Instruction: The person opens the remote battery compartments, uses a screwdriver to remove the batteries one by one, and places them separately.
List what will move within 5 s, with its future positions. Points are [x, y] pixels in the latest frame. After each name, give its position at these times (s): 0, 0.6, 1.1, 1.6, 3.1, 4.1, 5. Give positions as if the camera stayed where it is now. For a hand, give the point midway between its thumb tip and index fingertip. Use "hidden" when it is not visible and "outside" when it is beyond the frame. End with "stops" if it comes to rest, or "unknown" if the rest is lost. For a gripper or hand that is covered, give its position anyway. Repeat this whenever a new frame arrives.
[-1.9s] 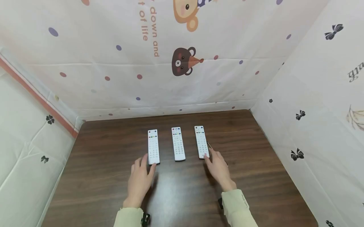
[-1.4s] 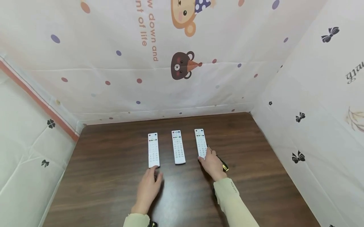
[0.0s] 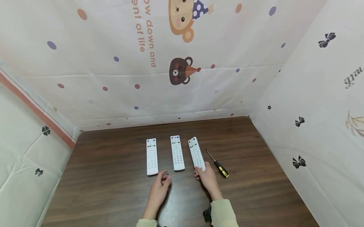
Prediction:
white remote control: [197, 154] [171, 160] [158, 171] [166, 177] stops
white battery cover: hidden hidden hidden hidden [172, 185] [176, 178] [208, 165]
left hand: [169, 175] [166, 161] [155, 167] [164, 172] [165, 174] stops
right hand: [199, 166] [178, 169] [166, 182] [168, 184] [171, 187] [175, 175] [210, 161]

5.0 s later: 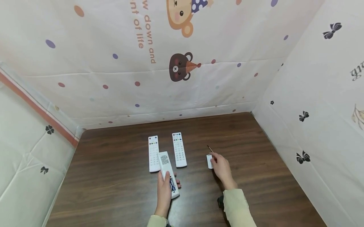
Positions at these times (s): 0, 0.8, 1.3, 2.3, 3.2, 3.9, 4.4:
white remote control: [169, 175] [169, 174] [169, 175] [169, 175] [169, 175] [159, 159] [155, 150]
black and yellow screwdriver: [219, 160] [219, 160] [219, 160] [223, 158] [216, 160] [196, 170] [192, 171]
blue battery: [173, 184] [174, 184] [174, 184] [174, 185] [174, 184] [168, 170] [166, 164]
blue battery: [171, 185] [172, 185] [172, 185] [172, 186] [172, 186] [166, 172] [164, 166]
left hand: [168, 172] [168, 171] [168, 171] [168, 172] [168, 173] [159, 159] [157, 150]
right hand: [212, 158] [215, 154] [216, 154] [225, 158] [218, 163] [198, 173] [194, 175]

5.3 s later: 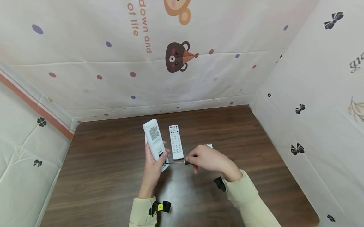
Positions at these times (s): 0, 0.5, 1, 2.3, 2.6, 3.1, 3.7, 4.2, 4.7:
white remote control: [156, 145] [148, 144] [145, 148] [144, 155] [149, 155] [157, 156] [159, 157] [162, 158] [165, 162]
black and yellow screwdriver: [187, 163] [181, 164] [181, 168] [180, 173] [182, 171] [182, 165] [182, 166] [182, 166] [185, 167]
blue battery: [167, 160] [159, 159] [157, 161] [155, 164] [157, 165] [161, 168] [162, 169] [165, 173] [165, 177]
blue battery: [165, 162] [157, 161] [156, 163] [153, 165] [155, 166] [159, 168] [160, 170] [162, 174] [162, 177]
left hand: [160, 146] [154, 145] [150, 148] [146, 152] [149, 152] [154, 152] [157, 153] [164, 156] [167, 159]
right hand: [190, 166] [182, 168] [182, 171] [179, 174] [182, 171] [181, 166] [181, 166] [181, 166] [184, 168]

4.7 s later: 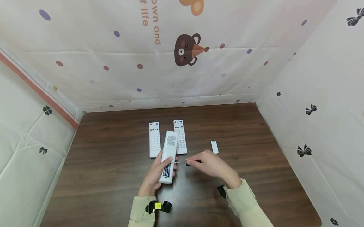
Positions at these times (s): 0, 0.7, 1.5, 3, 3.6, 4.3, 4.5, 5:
white remote control: [168, 157] [169, 157] [166, 156] [181, 154] [199, 146] [205, 137] stops
black and yellow screwdriver: [188, 163] [190, 164] [189, 163] [218, 154] [226, 160] stops
blue battery: [168, 172] [168, 172] [167, 166] [185, 161] [202, 155] hidden hidden hidden
blue battery: [166, 172] [166, 172] [165, 169] [184, 166] [202, 159] hidden hidden hidden
left hand: [171, 154] [172, 155] [168, 153] [184, 153] [199, 145] [205, 138] [207, 137] [207, 136]
right hand: [187, 164] [189, 165] [188, 164] [216, 158] [223, 161] stops

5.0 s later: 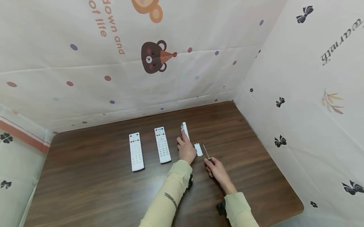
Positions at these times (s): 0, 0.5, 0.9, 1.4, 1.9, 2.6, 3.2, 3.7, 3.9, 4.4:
white remote control: [187, 139] [187, 138] [184, 139] [181, 149] [184, 149] [187, 151] stops
black and yellow screwdriver: [210, 160] [210, 160] [209, 161] [208, 160] [210, 161] [206, 160] [212, 150] [209, 150] stops
left hand: [189, 140] [188, 140] [185, 141] [178, 145] [181, 145] [184, 145] [182, 144] [182, 146] [183, 148] [184, 151]
right hand: [208, 164] [208, 164] [207, 164] [206, 164] [207, 165] [207, 163] [212, 152] [209, 152] stops

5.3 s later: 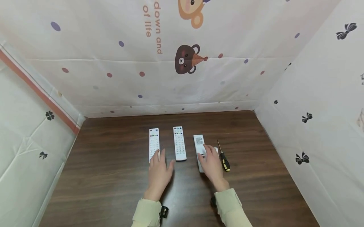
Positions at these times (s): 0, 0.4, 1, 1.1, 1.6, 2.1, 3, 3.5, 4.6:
white remote control: [180, 143] [180, 143] [180, 143] [180, 143] [180, 143] [178, 143] [179, 144] [181, 143] [163, 155]
left hand: [169, 156] [166, 160] [171, 162] [170, 162] [162, 164] [162, 164] [165, 164] [166, 163] [157, 154]
right hand: [203, 150] [195, 152] [192, 151] [190, 151] [183, 149] [182, 148] [182, 151] [184, 150] [168, 164]

